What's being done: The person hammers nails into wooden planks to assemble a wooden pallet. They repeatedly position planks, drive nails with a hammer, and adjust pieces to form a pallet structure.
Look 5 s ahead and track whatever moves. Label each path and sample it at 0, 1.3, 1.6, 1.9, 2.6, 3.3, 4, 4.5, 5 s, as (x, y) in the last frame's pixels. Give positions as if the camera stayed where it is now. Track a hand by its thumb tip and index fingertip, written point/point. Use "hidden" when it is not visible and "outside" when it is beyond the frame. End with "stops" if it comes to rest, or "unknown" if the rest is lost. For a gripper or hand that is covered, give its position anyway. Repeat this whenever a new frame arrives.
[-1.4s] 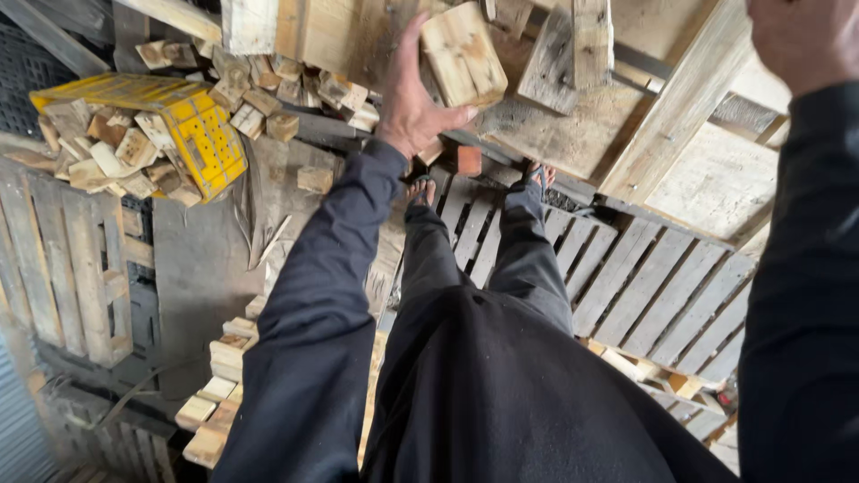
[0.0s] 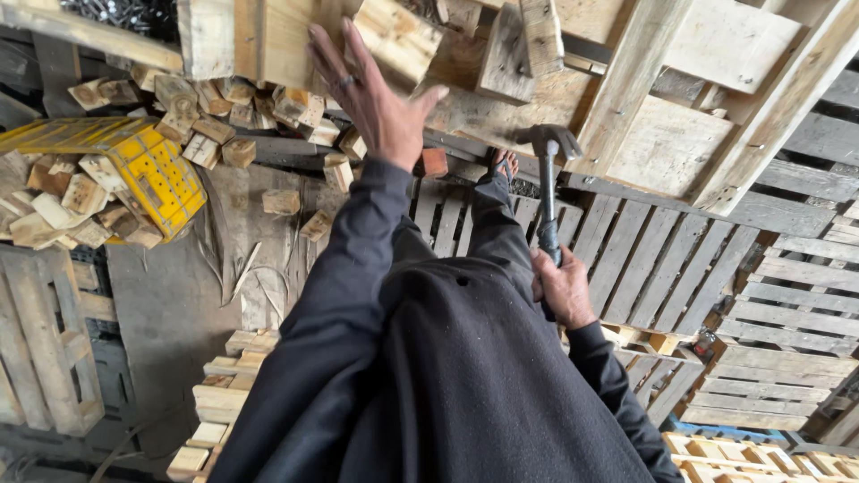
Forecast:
claw hammer: (548, 201) (554, 196) (561, 192) (500, 155) (543, 161) (585, 176) (528, 145) (581, 149) (558, 142)
pale wooden block with dark streaks: (396, 38) (376, 63) (385, 60) (400, 57) (419, 63) (394, 47) (355, 46) (442, 63) (454, 53)
stamped wooden block with grey side: (506, 56) (488, 106) (462, 127) (462, 127) (462, 127) (462, 127) (462, 127) hidden hidden
broken plank scrap: (541, 35) (486, 61) (417, 30) stops
left hand: (444, 93)/(353, 38) (504, 124)/(453, 35) (420, 84)/(335, 37) (419, 103)/(350, 16) (430, 108)/(363, 38) (410, 81)/(363, 44) (372, 78)/(313, 66) (489, 128)/(391, 43) (499, 124)/(403, 42)
right hand: (533, 250)/(537, 259) (535, 238)/(537, 247) (537, 252)/(541, 253) (496, 216)/(515, 216) (524, 224)/(528, 232) (550, 228)/(539, 240) (509, 202)/(513, 216) (536, 245)/(530, 236) (560, 214)/(559, 213)

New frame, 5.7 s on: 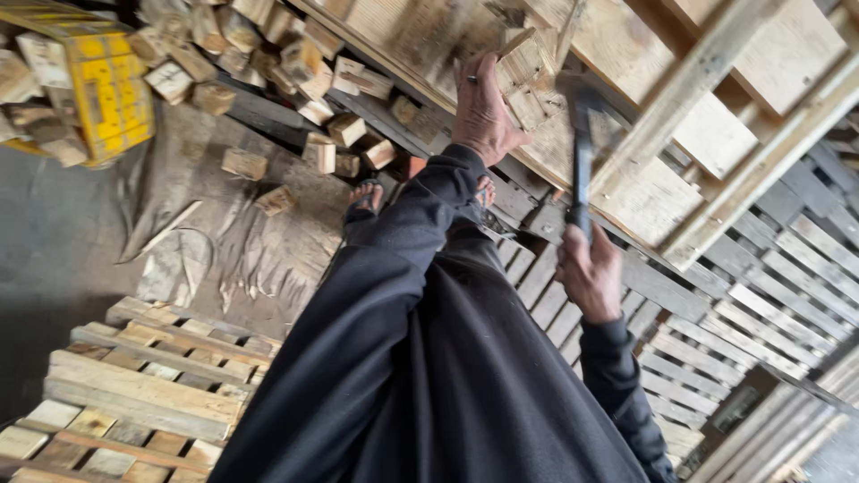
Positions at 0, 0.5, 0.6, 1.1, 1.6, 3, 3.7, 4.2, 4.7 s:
claw hammer: (581, 161) (613, 175) (725, 236) (631, 204) (799, 314) (585, 132) (614, 181) (572, 186) (598, 177)
pale wooden block with dark streaks: (528, 83) (540, 71) (547, 73) (547, 81) (542, 64) (538, 64) (499, 51) (531, 81) (541, 69)
left hand: (544, 135)/(499, 51) (549, 139)/(503, 48) (556, 128)/(505, 38) (519, 118)/(534, 36) (535, 112)/(508, 44) (525, 117)/(502, 52) (470, 79)/(471, 65) (480, 66)/(465, 82) (550, 108)/(525, 11)
right hand: (571, 233)/(565, 236) (592, 231)/(579, 234) (630, 273)/(613, 250) (597, 273)/(573, 259) (741, 345)/(706, 263) (576, 181)/(564, 197) (591, 230)/(570, 241) (563, 217)/(549, 235) (577, 222)/(562, 234)

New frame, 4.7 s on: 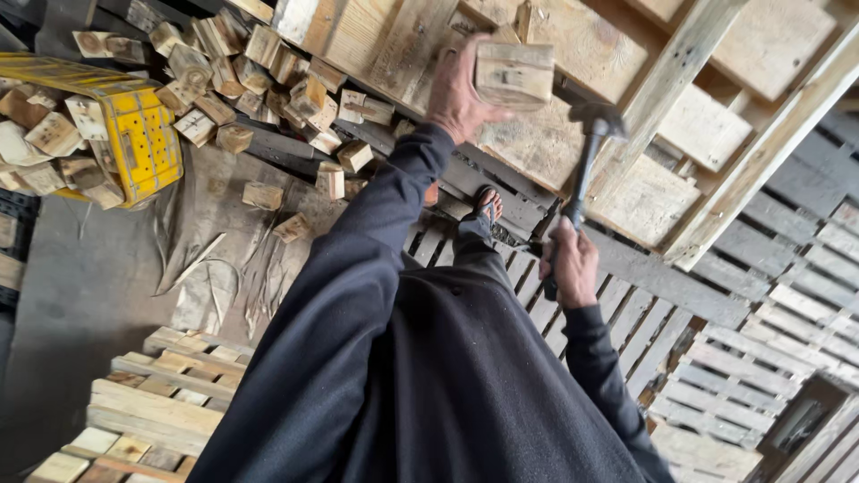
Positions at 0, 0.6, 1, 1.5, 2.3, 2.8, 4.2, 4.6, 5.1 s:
claw hammer: (584, 174) (605, 143) (632, 212) (672, 193) (662, 188) (677, 134) (584, 177) (603, 168) (665, 190)
pale wooden block with dark streaks: (514, 75) (536, 70) (540, 71) (539, 70) (522, 143) (443, 108) hidden hidden hidden
stamped wooden block with grey side: (505, 35) (505, 35) (505, 35) (505, 35) (505, 35) (505, 35) (479, 73) stops
broken plank scrap: (523, 20) (523, 20) (523, 20) (523, 20) (523, 20) (523, 20) (504, 62) (506, 55) (509, 49)
left hand: (527, 111)/(491, 23) (528, 111)/(502, 31) (525, 115)/(498, 34) (519, 115)/(497, 38) (528, 171)/(494, 128) (459, 139)/(410, 112) (461, 101)/(462, 24) (465, 107)/(464, 49) (465, 111)/(464, 51)
right hand: (566, 221)/(555, 235) (594, 201)/(576, 222) (592, 208)/(577, 189) (602, 218)/(587, 206) (638, 236)/(625, 245) (648, 174)/(648, 188) (556, 231)/(555, 238) (555, 217)/(551, 212) (569, 210)/(566, 202)

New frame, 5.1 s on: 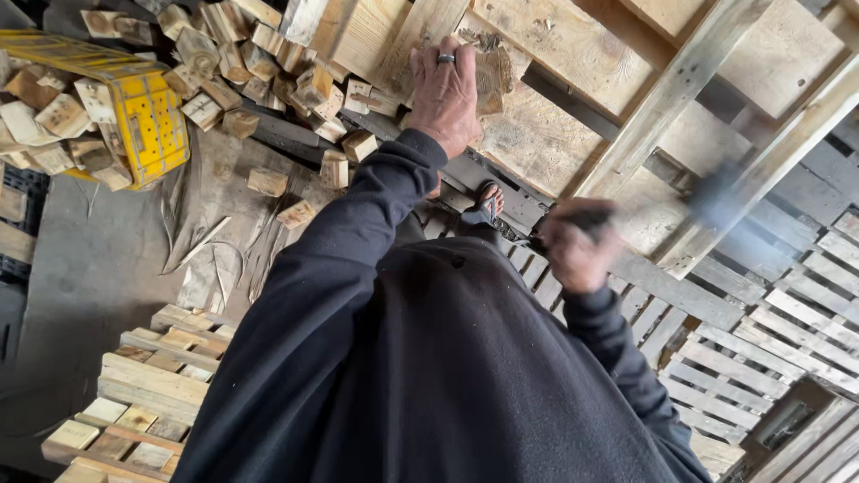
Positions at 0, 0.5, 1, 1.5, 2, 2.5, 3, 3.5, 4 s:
claw hammer: (651, 212) (770, 281) (831, 274) (833, 238) (716, 186) (624, 113) (670, 85) (652, 113) (652, 113)
stamped wooden block with grey side: (481, 81) (482, 80) (483, 80) (486, 79) (487, 71) (483, 75) (478, 85) (473, 92) (461, 108)
broken plank scrap: (513, 60) (515, 60) (516, 61) (521, 61) (521, 60) (541, 74) (541, 74) (541, 74) (678, 60)
left hand: (468, 117)/(469, 60) (473, 119)/(472, 59) (480, 116)/(475, 52) (476, 107)/(480, 53) (466, 95)/(478, 52) (473, 105)/(477, 46) (471, 129)/(473, 49) (465, 128)/(454, 53) (443, 140)/(432, 62)
right hand: (560, 224)/(559, 215) (662, 264)/(642, 217) (737, 287)/(701, 241) (753, 272)/(739, 211) (710, 198)/(677, 207) (597, 187)/(586, 194) (638, 150)/(640, 164) (524, 117)/(543, 90) (645, 108)/(644, 109)

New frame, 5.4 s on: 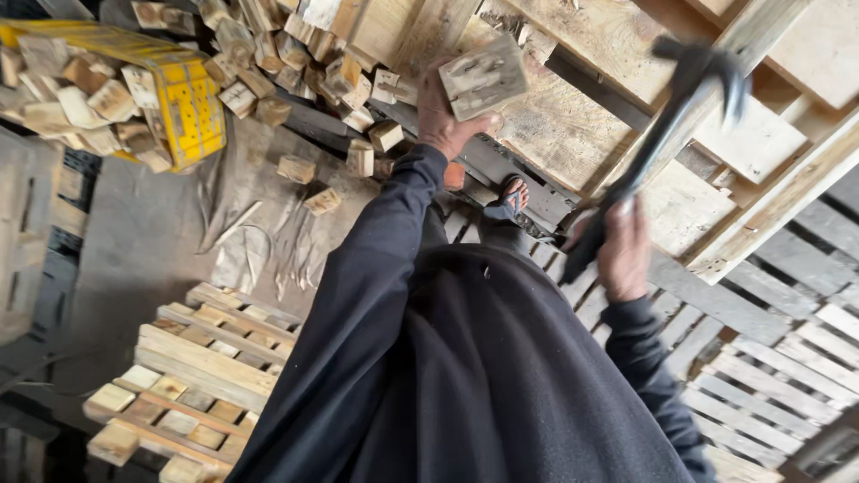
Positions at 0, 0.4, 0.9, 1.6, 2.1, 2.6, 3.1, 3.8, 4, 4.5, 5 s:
claw hammer: (651, 148) (765, 301) (762, 163) (620, 183) (589, 195) (754, 231) (681, 90) (824, 195) (582, 134) (599, 167) (649, 218)
stamped wooden block with grey side: (483, 78) (497, 77) (506, 74) (492, 51) (507, 89) (513, 85) (516, 80) (525, 75) (522, 79) (536, 41) (540, 70)
left hand: (507, 115)/(466, 53) (506, 118)/(478, 61) (511, 105)/(486, 63) (506, 85)/(467, 33) (438, 74)/(499, 120) (527, 121)/(470, 67) (528, 131)/(473, 64) (536, 129)/(488, 76) (533, 122)/(483, 70) (544, 92)/(489, 40) (566, 28)/(552, 23)
right hand: (624, 202)/(606, 202) (789, 330)/(746, 257) (670, 198)/(663, 169) (595, 228)/(589, 238) (572, 246)/(570, 256) (677, 286)/(651, 247) (652, 176)/(629, 187) (723, 226)/(696, 185) (577, 176)/(579, 182) (586, 211)/(575, 224) (623, 255)/(614, 269)

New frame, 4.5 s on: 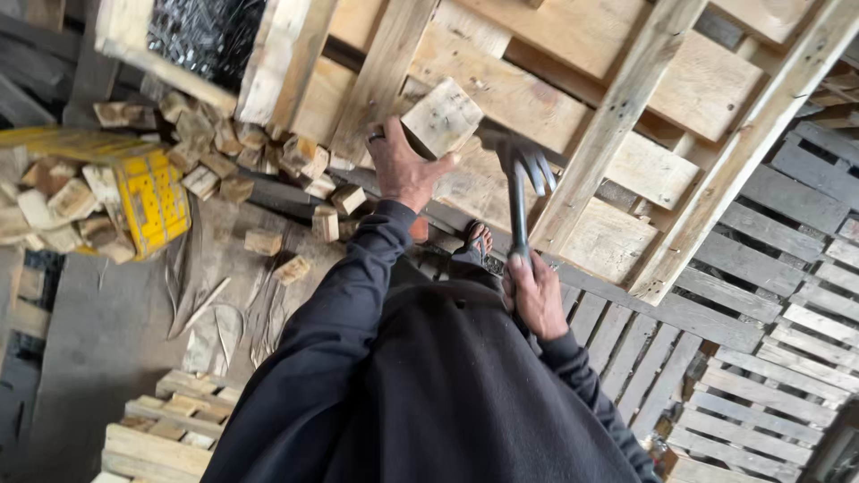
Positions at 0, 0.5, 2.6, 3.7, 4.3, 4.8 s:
claw hammer: (518, 215) (576, 252) (513, 248) (653, 192) (635, 214) (635, 214)
pale wooden block with dark streaks: hidden hidden hidden (513, 184) (504, 196) (452, 185)
stamped wooden block with grey side: (442, 118) (449, 141) (449, 141) (449, 141) (410, 157) (267, 161)
left hand: (462, 155)/(409, 117) (474, 100)/(464, 96) unknown
right hand: (516, 254)/(511, 266) (562, 288)/(559, 302) (505, 280)/(515, 286) (620, 222)/(627, 229) (521, 228)/(539, 177) (456, 214)/(464, 168)

